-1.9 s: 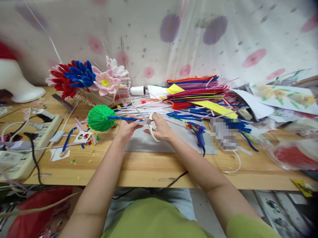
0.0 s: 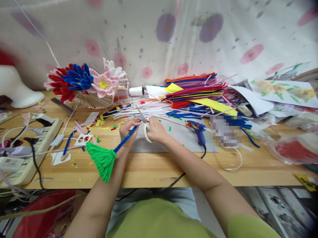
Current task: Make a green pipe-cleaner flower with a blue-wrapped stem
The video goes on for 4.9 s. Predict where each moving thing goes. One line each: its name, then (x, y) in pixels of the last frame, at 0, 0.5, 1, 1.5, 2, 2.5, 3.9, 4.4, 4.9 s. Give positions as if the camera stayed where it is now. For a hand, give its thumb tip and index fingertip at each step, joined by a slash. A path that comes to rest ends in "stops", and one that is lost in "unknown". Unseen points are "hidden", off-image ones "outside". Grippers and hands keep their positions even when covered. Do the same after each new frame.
green pipe-cleaner flower with blue stem: (103, 159) (98, 154) (85, 142) (113, 100) (159, 105) (153, 105) hidden (139, 129) (140, 134)
white-handled scissors: (145, 124) (143, 120) (153, 121) (160, 130) (162, 142) stops
left hand: (142, 125)/(140, 126) (138, 120)/(136, 122) (136, 117)/(129, 118) (136, 135)/(137, 131) (141, 128)/(141, 128) (145, 133)/(142, 132) (135, 123)/(136, 119) (134, 126)/(134, 125) (133, 126)/(134, 124)
right hand: (144, 128)/(146, 123) (144, 123)/(146, 124) (151, 125)/(154, 125) (160, 131)/(161, 125) (148, 116)/(151, 117) (148, 115)/(148, 118) unknown

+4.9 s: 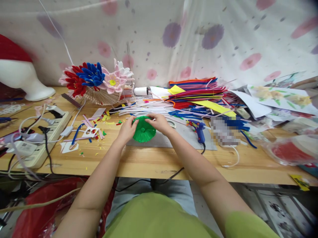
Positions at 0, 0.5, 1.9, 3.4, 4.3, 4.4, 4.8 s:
right hand: (145, 120)/(143, 118) (143, 118)/(143, 117) (147, 123)/(145, 124) (140, 123)/(137, 122) (144, 124)/(145, 126) (144, 124)/(144, 126) (145, 121)/(148, 126)

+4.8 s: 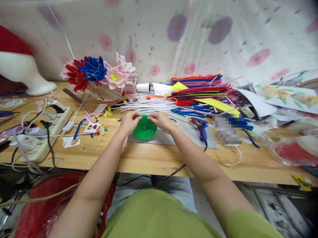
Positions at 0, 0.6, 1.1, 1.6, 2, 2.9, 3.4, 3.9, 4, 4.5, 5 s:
green pipe-cleaner flower with blue stem: (145, 128) (144, 126) (141, 125) (138, 127) (137, 129) (135, 126) (134, 125) (134, 124) (134, 123) (133, 131) (138, 122)
left hand: (142, 117)/(142, 117) (140, 114)/(139, 115) (142, 115)/(141, 114) (139, 116)/(140, 114) (139, 117)/(139, 116) (136, 114)/(135, 113) (135, 112)/(135, 112) (135, 114)/(136, 112) (132, 113)/(133, 110) (138, 120)/(139, 118) (141, 113)/(142, 109)
right hand: (147, 118)/(149, 123) (148, 116)/(145, 116) (147, 115)/(145, 116) (144, 117)/(143, 116) (143, 119)/(141, 118) (139, 115)/(139, 116) (140, 114)/(138, 114) (139, 114)/(138, 113) (141, 115)/(139, 113) (143, 120)/(142, 120) (147, 116)/(145, 115)

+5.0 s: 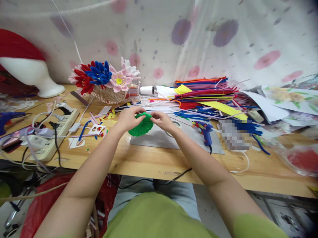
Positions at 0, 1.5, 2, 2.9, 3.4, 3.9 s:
green pipe-cleaner flower with blue stem: (141, 124) (141, 109) (147, 119) (149, 129) stops
left hand: (144, 116)/(145, 112) (138, 99)/(140, 96) (140, 112)/(140, 111) (146, 118)/(146, 118) stops
right hand: (150, 118)/(148, 118) (150, 108)/(147, 105) (146, 108)/(143, 106) (151, 118)/(150, 118) stops

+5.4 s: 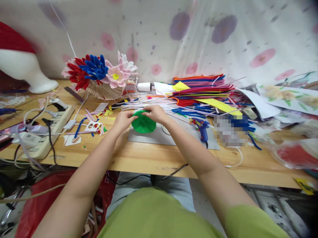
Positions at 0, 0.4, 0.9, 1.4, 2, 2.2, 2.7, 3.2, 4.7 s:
green pipe-cleaner flower with blue stem: (144, 122) (146, 124) (145, 123) (145, 121) (146, 123) (146, 123) (145, 122) (145, 119) (150, 122)
left hand: (139, 117)/(138, 116) (140, 118)/(138, 121) (140, 115)/(141, 115) (141, 116)/(141, 114) (139, 120)/(137, 123) (138, 121)/(137, 123) (141, 116)/(141, 114) (140, 113)/(141, 112) (147, 115)/(146, 115)
right hand: (142, 113)/(141, 113) (140, 114)/(141, 115) (142, 113)/(140, 112) (143, 111)/(142, 112) (143, 115)/(141, 114) (143, 113)/(143, 115) (145, 115)/(143, 113) (146, 113)/(145, 109) (149, 111)/(149, 113)

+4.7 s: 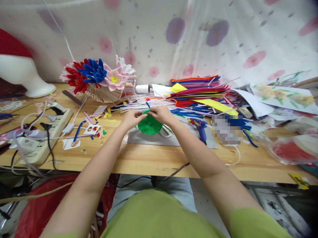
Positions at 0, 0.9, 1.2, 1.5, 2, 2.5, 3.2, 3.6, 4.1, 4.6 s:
green pipe-cleaner flower with blue stem: (150, 124) (148, 123) (146, 118) (149, 119) (148, 123) (145, 114) (146, 117) (135, 101) (150, 107) (134, 113)
left hand: (146, 116)/(146, 117) (145, 116)/(143, 119) (140, 112)/(142, 113) (144, 116)/(143, 118) (146, 117)/(145, 118) (141, 113)/(141, 109) (142, 113)/(143, 113) (127, 95)/(128, 93) (133, 103)/(143, 107) (142, 115)/(141, 114)
right hand: (148, 113)/(148, 114) (145, 113)/(146, 115) (149, 113)/(147, 111) (150, 110)/(149, 111) (149, 113)/(149, 115) (153, 112)/(150, 110) (149, 110)/(149, 111) (156, 100)/(150, 99) (152, 117)/(151, 121) (150, 124)/(151, 129)

